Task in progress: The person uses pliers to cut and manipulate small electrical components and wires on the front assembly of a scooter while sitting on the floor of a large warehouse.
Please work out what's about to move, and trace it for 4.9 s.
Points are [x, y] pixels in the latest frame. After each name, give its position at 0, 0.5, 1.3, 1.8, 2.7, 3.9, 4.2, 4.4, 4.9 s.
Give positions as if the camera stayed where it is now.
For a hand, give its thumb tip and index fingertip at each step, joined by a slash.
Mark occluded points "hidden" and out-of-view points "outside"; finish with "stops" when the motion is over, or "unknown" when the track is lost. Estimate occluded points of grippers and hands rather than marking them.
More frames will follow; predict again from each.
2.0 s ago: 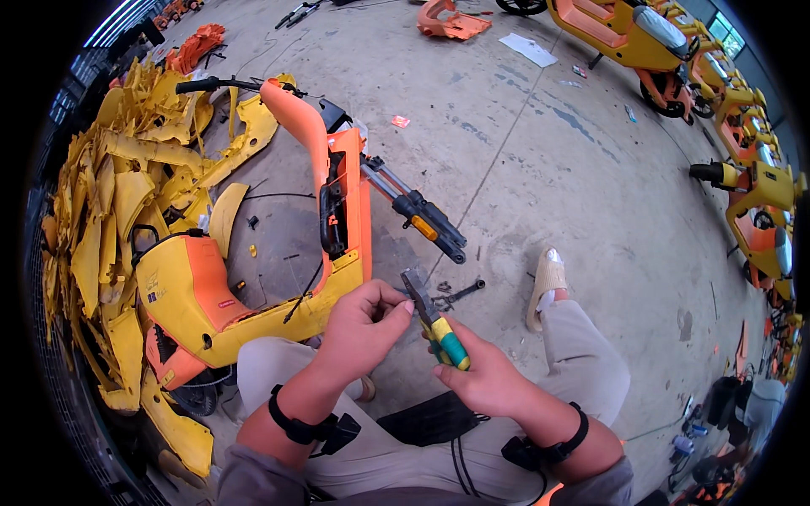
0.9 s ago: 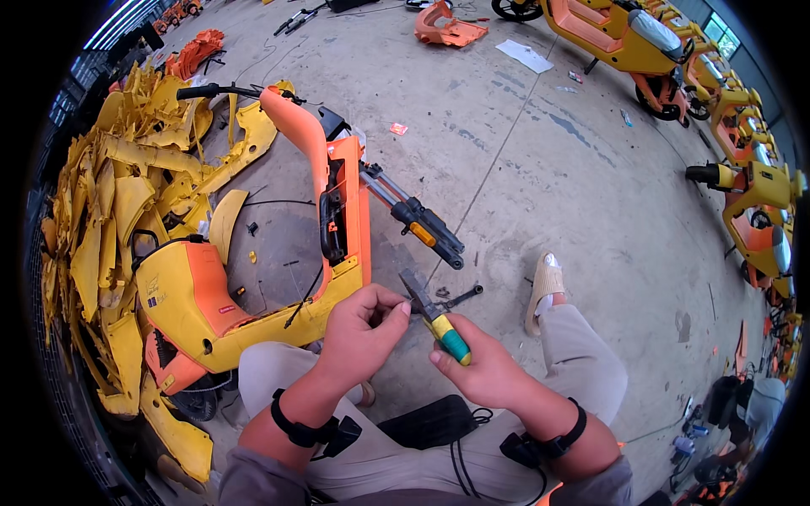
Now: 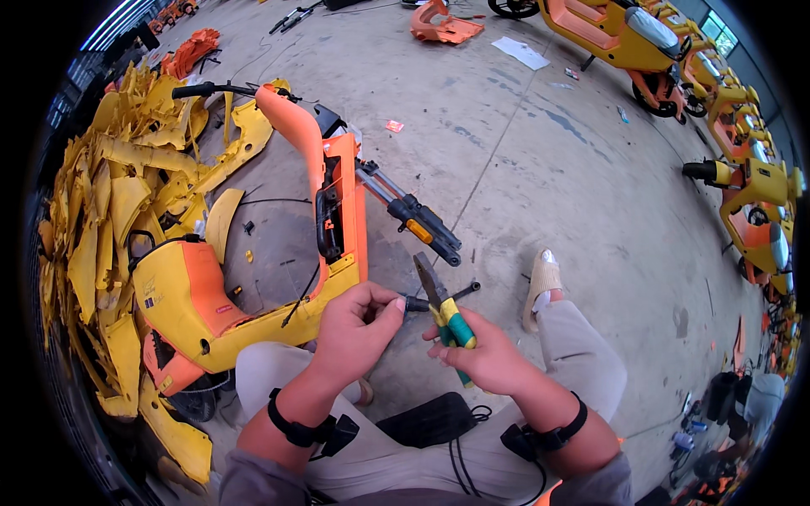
pliers with green and yellow handles: [443, 307] [430, 319] [432, 317] [436, 314] [466, 361] [413, 291] [483, 270] [467, 305] [426, 319]
left hand: [400, 304]/[397, 306] [402, 304]/[398, 307] [402, 308]/[399, 308] [396, 308]/[401, 294] [386, 340]/[388, 335] [386, 284]/[393, 278] [382, 275]/[389, 276] [394, 295]/[396, 292] [394, 300]/[391, 297]
right hand: [442, 351]/[437, 318] [438, 370]/[422, 327] [457, 350]/[448, 297] [471, 329]/[459, 287] [477, 379]/[454, 350] [405, 307]/[414, 270] [462, 317]/[463, 260] [453, 347]/[430, 316] [421, 374]/[402, 340]

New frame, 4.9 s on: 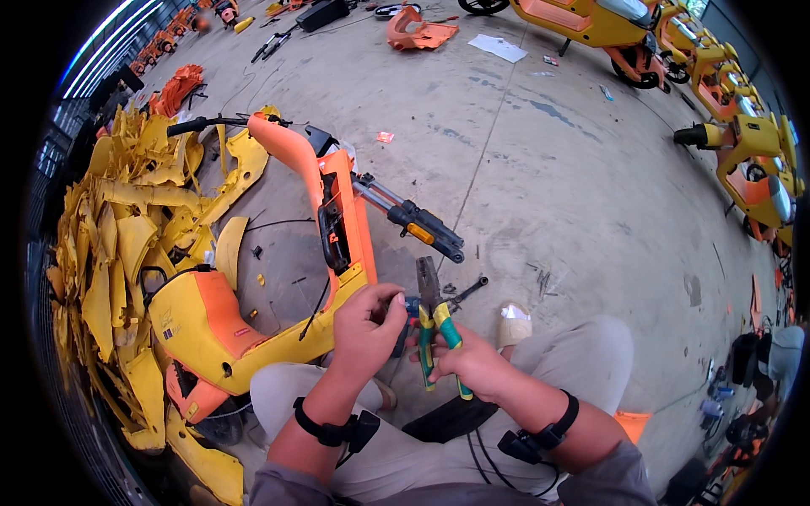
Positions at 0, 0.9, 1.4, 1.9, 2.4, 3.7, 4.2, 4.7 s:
right hand: [435, 367]/[414, 337] [434, 359]/[426, 335] [435, 354]/[431, 329] [434, 339]/[440, 308] [434, 336]/[441, 311] [434, 350]/[422, 328] [434, 351]/[426, 326] [435, 351]/[428, 319]

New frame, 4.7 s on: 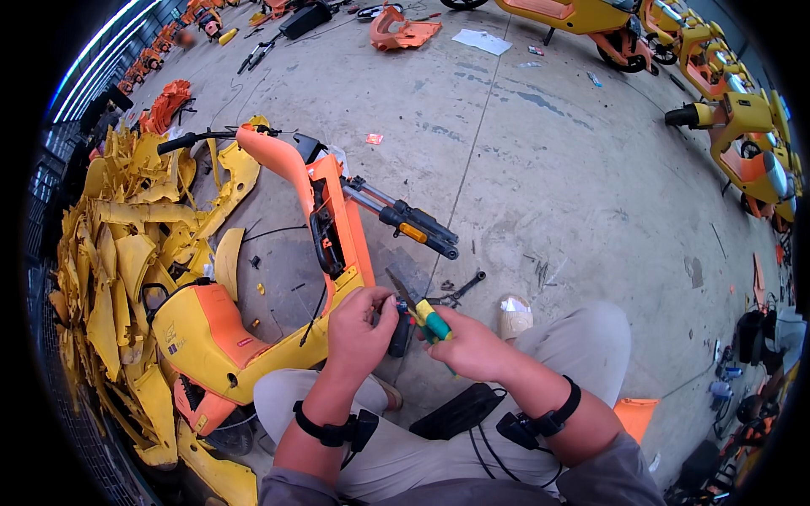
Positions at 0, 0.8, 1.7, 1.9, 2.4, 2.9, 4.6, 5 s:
pliers with green and yellow handles: [421, 310] [405, 303] [404, 300] [404, 297] [419, 316] [430, 326] [456, 301] [455, 297]
right hand: [431, 349]/[423, 318] [427, 332]/[423, 309] [426, 332]/[426, 308] [425, 327]/[426, 304] [422, 353]/[413, 321] [438, 366]/[424, 341] [449, 337]/[457, 320] [466, 324]/[473, 302]

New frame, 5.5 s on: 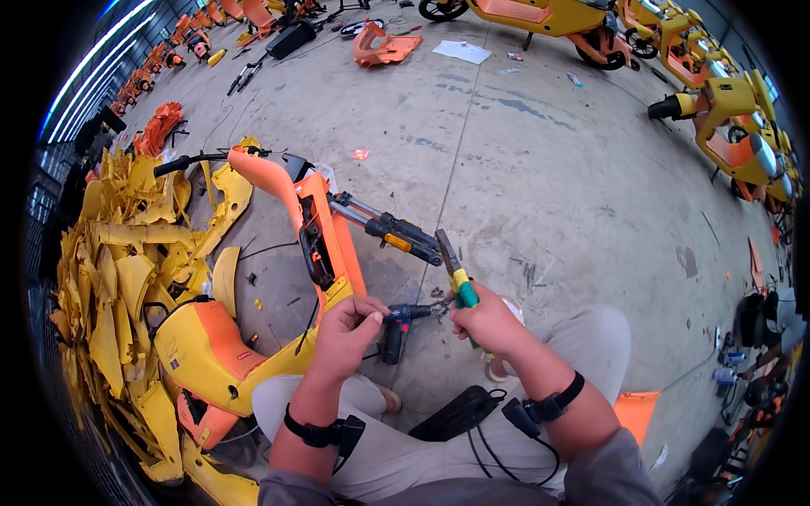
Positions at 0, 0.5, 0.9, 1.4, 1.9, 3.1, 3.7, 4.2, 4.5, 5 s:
pliers with green and yellow handles: [459, 280] [438, 306] [436, 309] [426, 312] [411, 302] [404, 291] [420, 287] [423, 286] [430, 275] [434, 283]
left hand: [379, 316]/[379, 317] [382, 319]/[383, 320] [386, 319]/[387, 319] [381, 318]/[382, 319] [362, 303]/[363, 302] [354, 295]/[352, 295] [350, 294]/[347, 296] [352, 292]/[350, 294] stops
right hand: [453, 317]/[452, 302] [446, 343]/[426, 320] [447, 345]/[427, 323] [436, 348]/[426, 334] [433, 333]/[423, 314] [420, 323]/[416, 302] [424, 322]/[422, 307] [422, 320]/[419, 305] [423, 306]/[416, 283] [424, 320]/[422, 283]

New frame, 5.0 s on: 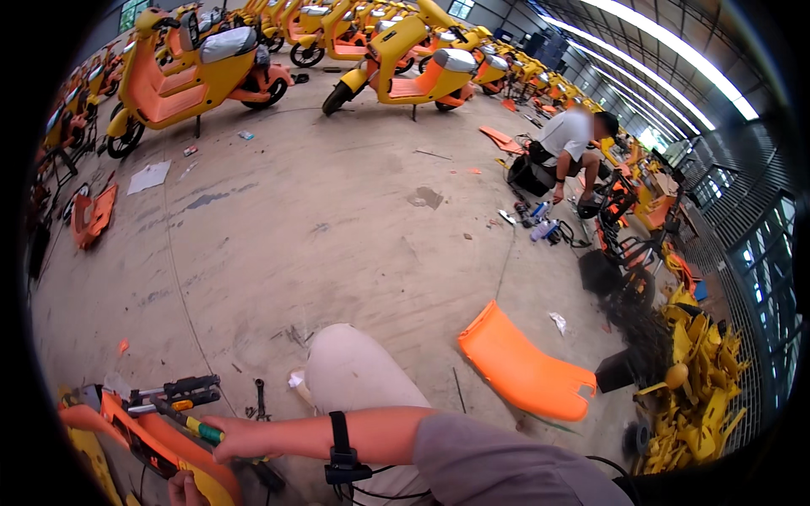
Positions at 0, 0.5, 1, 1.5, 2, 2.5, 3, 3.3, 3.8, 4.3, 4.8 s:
pliers with green and yellow handles: [199, 428] [222, 429] [221, 439] [228, 440] [230, 445] stops
left hand: [182, 473]/[185, 474] [190, 481]/[188, 477] [198, 476]/[197, 473] [202, 474]/[202, 470] [207, 471]/[207, 470] stops
right hand: [215, 459]/[196, 433] [241, 457]/[231, 442] [245, 466]/[234, 454] [251, 462]/[237, 456] [257, 465]/[243, 459] [253, 468]/[244, 462] [253, 470]/[246, 463] [257, 471]/[252, 464] [251, 469]/[246, 459] [249, 471]/[240, 451] [248, 472]/[240, 454]

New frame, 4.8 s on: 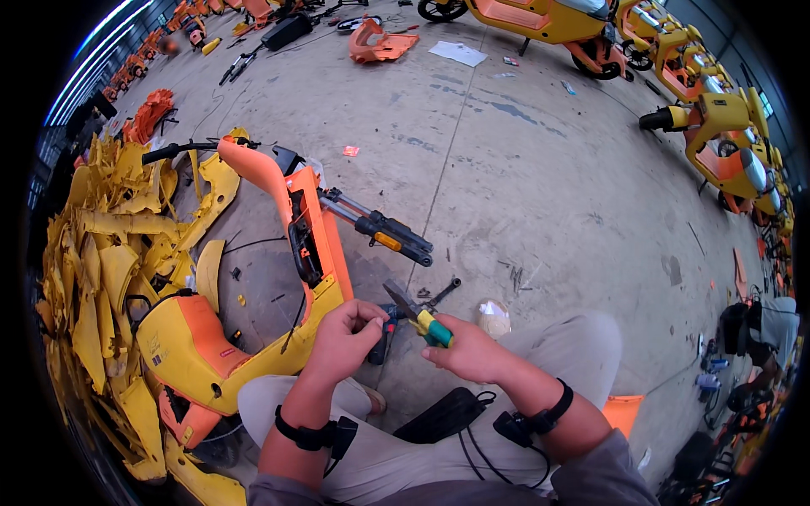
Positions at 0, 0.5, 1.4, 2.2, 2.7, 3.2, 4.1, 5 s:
pliers with green and yellow handles: [423, 321] [422, 319] [440, 306] [423, 324] [421, 327] [417, 323] [418, 324] [432, 308]
right hand: [424, 354]/[426, 331] [440, 342]/[437, 319] [438, 341]/[432, 320] [435, 362]/[420, 344] [432, 364]/[423, 344] [423, 356]/[425, 343] [431, 349]/[432, 327] [431, 346]/[423, 328]

